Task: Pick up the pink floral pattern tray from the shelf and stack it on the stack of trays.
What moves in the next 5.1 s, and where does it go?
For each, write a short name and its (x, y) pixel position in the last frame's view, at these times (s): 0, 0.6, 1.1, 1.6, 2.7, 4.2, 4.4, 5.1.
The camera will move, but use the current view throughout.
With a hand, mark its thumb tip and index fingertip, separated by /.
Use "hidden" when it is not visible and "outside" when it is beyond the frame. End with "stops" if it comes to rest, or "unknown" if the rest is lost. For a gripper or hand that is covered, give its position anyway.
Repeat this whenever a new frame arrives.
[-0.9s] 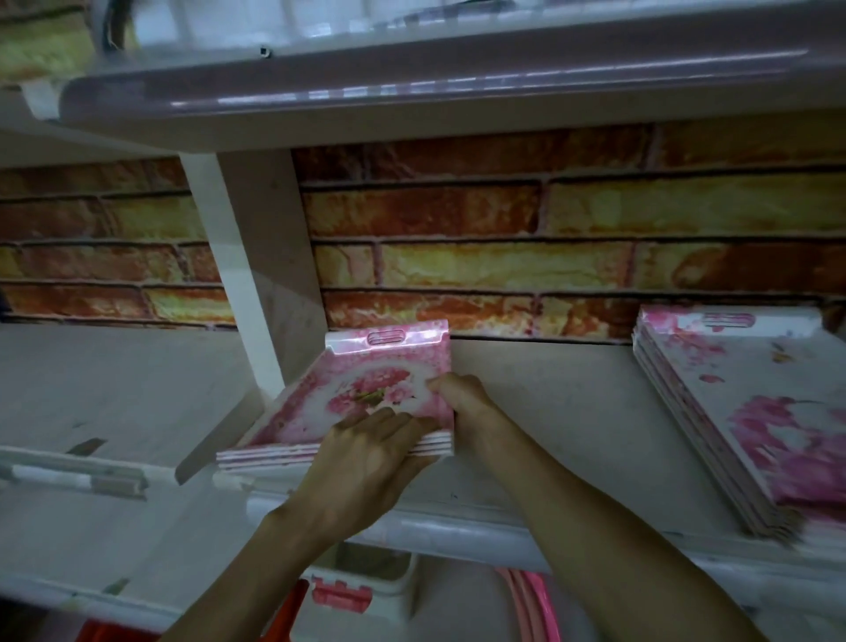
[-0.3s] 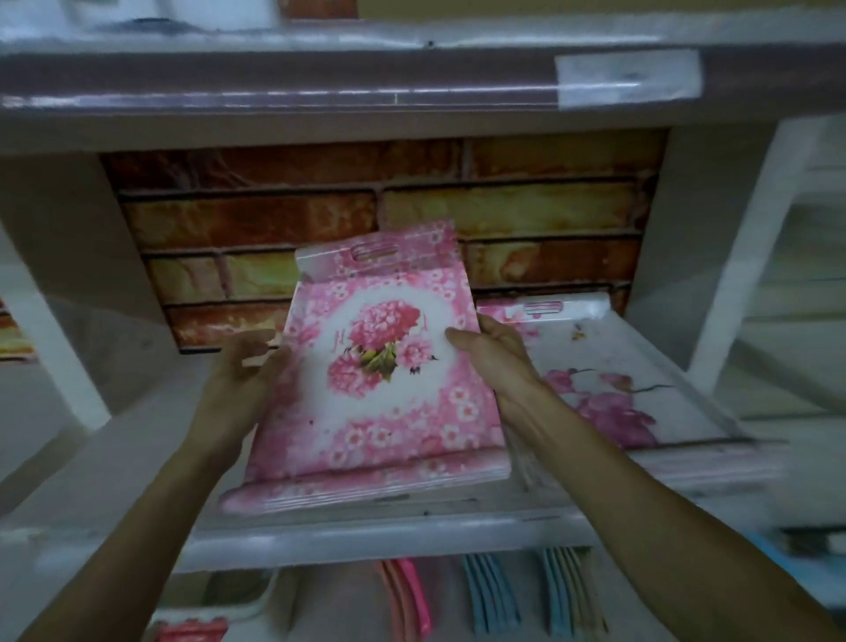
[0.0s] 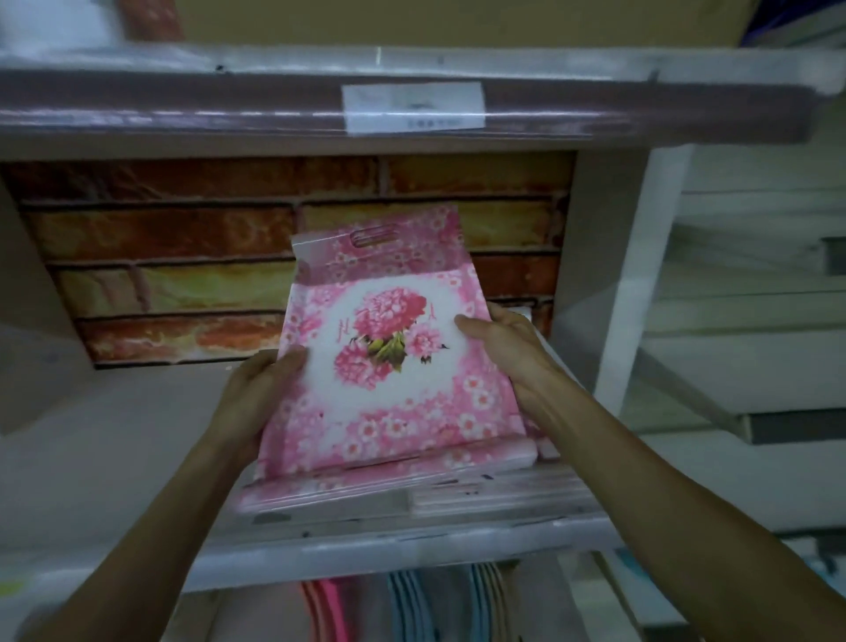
stack of pink floral trays: (387, 355) (510, 340) (508, 377) (501, 385) (503, 387) (494, 377) (464, 388) outside
stack of white trays with purple flowers: (509, 484) (509, 484) (509, 484) (509, 484) (521, 490) (535, 515) (533, 549) outside
left hand: (307, 354)/(313, 362) (438, 325)/(423, 344) (442, 368)/(436, 386) (434, 374)/(422, 393) (422, 377)/(410, 370) (418, 374)/(411, 361) (383, 395)/(358, 374) outside
right hand: (456, 322)/(451, 310) (571, 311)/(566, 318) (568, 356)/(566, 371) (561, 363)/(564, 381) (581, 368)/(569, 373) (554, 357)/(540, 344) (525, 362)/(513, 334) (93, 538)/(54, 483)

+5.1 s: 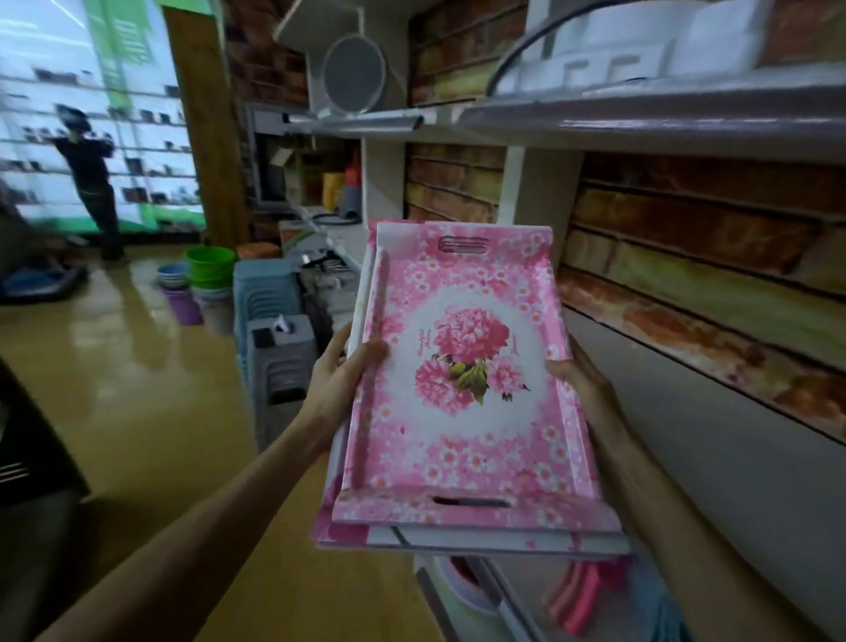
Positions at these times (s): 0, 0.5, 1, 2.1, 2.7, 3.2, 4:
stack of pink floral trays: (467, 368) (334, 310) (313, 249) (376, 227) (431, 246) (437, 256) (439, 259)
stack of white trays with purple flowers: (469, 539) (334, 425) (321, 328) (342, 261) (385, 269) (393, 277) (398, 279)
left hand: (384, 345)/(373, 324) (264, 296)/(262, 284) (262, 238)/(260, 234) (351, 212)/(355, 209) (415, 230)/(422, 229) (423, 240)/(429, 240) (427, 243)/(432, 247)
right hand: (544, 365)/(542, 330) (393, 299)/(398, 278) (357, 243)/(356, 230) (401, 226)/(415, 221) (447, 246)/(463, 247) (453, 253)/(473, 262) (456, 257)/(466, 265)

